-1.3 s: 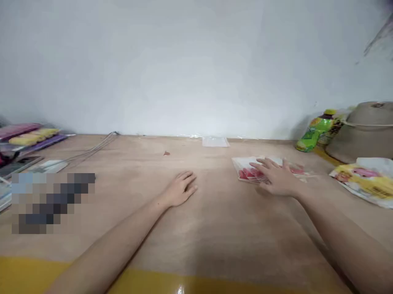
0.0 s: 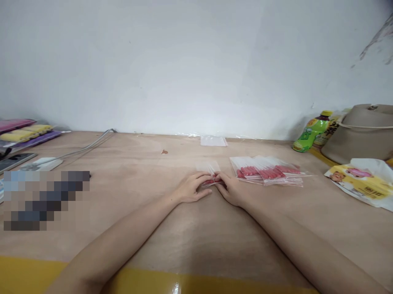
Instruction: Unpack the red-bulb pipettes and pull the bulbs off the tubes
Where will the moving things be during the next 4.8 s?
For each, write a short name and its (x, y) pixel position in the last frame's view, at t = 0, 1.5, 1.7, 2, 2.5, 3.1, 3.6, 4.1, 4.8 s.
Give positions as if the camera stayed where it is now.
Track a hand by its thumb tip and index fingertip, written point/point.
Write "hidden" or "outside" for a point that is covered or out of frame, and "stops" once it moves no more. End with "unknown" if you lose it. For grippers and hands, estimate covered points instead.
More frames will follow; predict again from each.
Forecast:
clear zip bag: (208, 174) (206, 174) (206, 174) (206, 174) (205, 174) (204, 174) (201, 173) (206, 174) (207, 182)
left hand: (211, 192)/(215, 179) (206, 186)/(208, 188) (207, 187)/(208, 190) (209, 187)/(209, 191) (206, 186)/(208, 189) (205, 186)/(206, 189) (204, 181)/(205, 185) (205, 182)/(208, 176) (207, 190)/(207, 172)
right hand: (218, 183)/(215, 183) (214, 185)/(213, 187) (214, 185)/(214, 189) (214, 185)/(213, 189) (211, 186)/(212, 189) (211, 185)/(211, 189) (210, 188)/(209, 191) (214, 183)/(215, 185) (220, 181)/(221, 185)

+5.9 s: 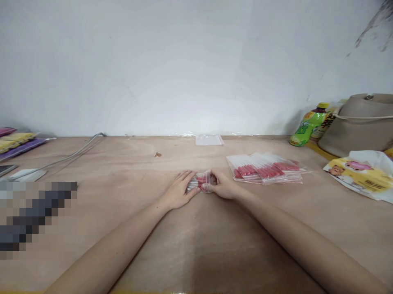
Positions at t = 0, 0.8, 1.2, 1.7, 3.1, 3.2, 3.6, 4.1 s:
clear zip bag: (200, 181) (202, 183) (191, 177) (189, 178) (186, 186) (185, 187) (170, 184) (155, 181)
pair of red-bulb pipettes: (204, 179) (215, 170) (229, 157) (217, 171) stops
pair of red-bulb pipettes: hidden hidden hidden hidden (194, 188) (195, 188) (196, 190) (203, 186)
left hand: (199, 189)/(197, 172) (197, 190)/(194, 173) (185, 184)/(182, 171) (184, 183)/(182, 170) (181, 194)/(184, 176) (179, 195)/(183, 177) unknown
right hand: (204, 185)/(206, 181) (215, 174)/(215, 170) (230, 160)/(226, 155) (219, 178)/(212, 177) (195, 191)/(197, 191) (199, 189)/(197, 190) (200, 193)/(198, 193) (207, 193)/(205, 190)

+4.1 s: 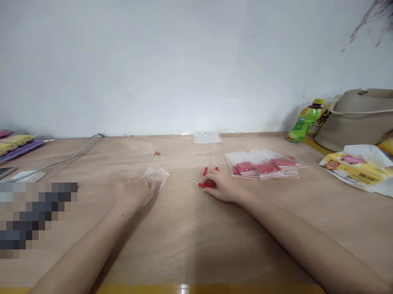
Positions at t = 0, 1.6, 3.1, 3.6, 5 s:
clear zip bag: (155, 179) (142, 174) stops
clear zip bag: hidden (249, 164) (190, 205) (188, 205) (186, 206)
pair of red-bulb pipettes: (202, 183) (193, 166) stops
left hand: (159, 181)/(152, 183) (185, 179)/(182, 165) (200, 192)/(211, 185) (195, 190)/(205, 190) (197, 193)/(207, 193)
right hand: (206, 190)/(204, 187) (252, 173)/(252, 174) (202, 194)/(208, 182) (201, 194)/(206, 181) (203, 200)/(204, 184)

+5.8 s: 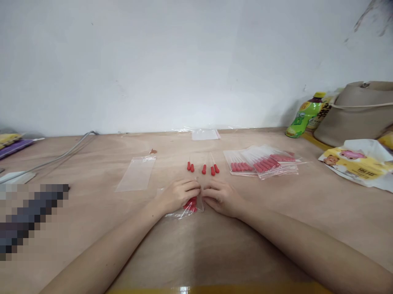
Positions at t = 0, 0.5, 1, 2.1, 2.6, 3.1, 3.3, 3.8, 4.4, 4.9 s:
clear zip bag: (184, 204) (184, 204) (188, 198) (188, 195) stops
pair of red-bulb pipettes: hidden hidden hidden hidden (198, 188) (210, 175) (206, 178) (221, 149) (199, 165) (199, 165)
left hand: (199, 194)/(200, 193) (201, 193)/(200, 196) (195, 190)/(198, 194) (187, 205)/(190, 180) (188, 204)/(190, 182) (188, 202)/(190, 181) stops
right hand: (206, 196)/(202, 199) (204, 192)/(205, 199) (204, 191)/(202, 197) (195, 197)/(195, 186) (201, 194)/(199, 188) (219, 169)/(220, 170) (212, 176)/(211, 174) (228, 146)/(227, 145) (197, 170)/(196, 170) (206, 191)/(206, 192)

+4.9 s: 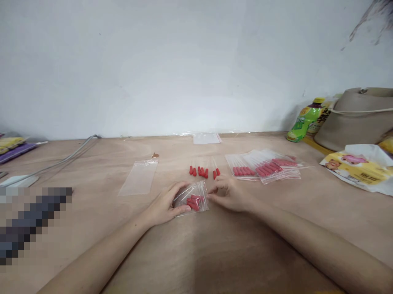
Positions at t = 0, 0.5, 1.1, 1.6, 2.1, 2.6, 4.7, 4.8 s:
clear zip bag: (192, 198) (187, 200) (190, 199) (190, 199) (192, 202) (193, 199) (136, 180) (136, 180)
bunch of three red-bulb pipettes: (193, 202) (195, 199) (194, 198) (199, 194) (204, 197) (213, 189) hidden (185, 170)
right hand: (209, 196)/(209, 197) (194, 210)/(194, 201) (196, 198)/(193, 193) (201, 199)/(196, 195) (205, 205)/(207, 201) (212, 194)/(212, 189) (213, 168)/(213, 165) (223, 171)/(224, 167)

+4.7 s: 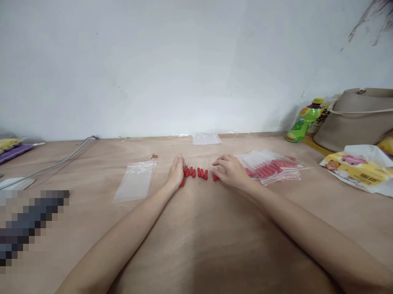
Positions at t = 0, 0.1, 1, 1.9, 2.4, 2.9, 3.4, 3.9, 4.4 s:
clear zip bag: (241, 165) (241, 165) (240, 167) (220, 176) (188, 218) (185, 217) (184, 217) (182, 216) (182, 213)
right hand: (212, 170)/(212, 166) (223, 173)/(224, 168) (245, 186)/(241, 173) (236, 160)/(237, 165) (205, 205)/(208, 192) (204, 204)/(207, 192) (207, 208)/(206, 192) (211, 207)/(206, 211) (205, 201)/(207, 207)

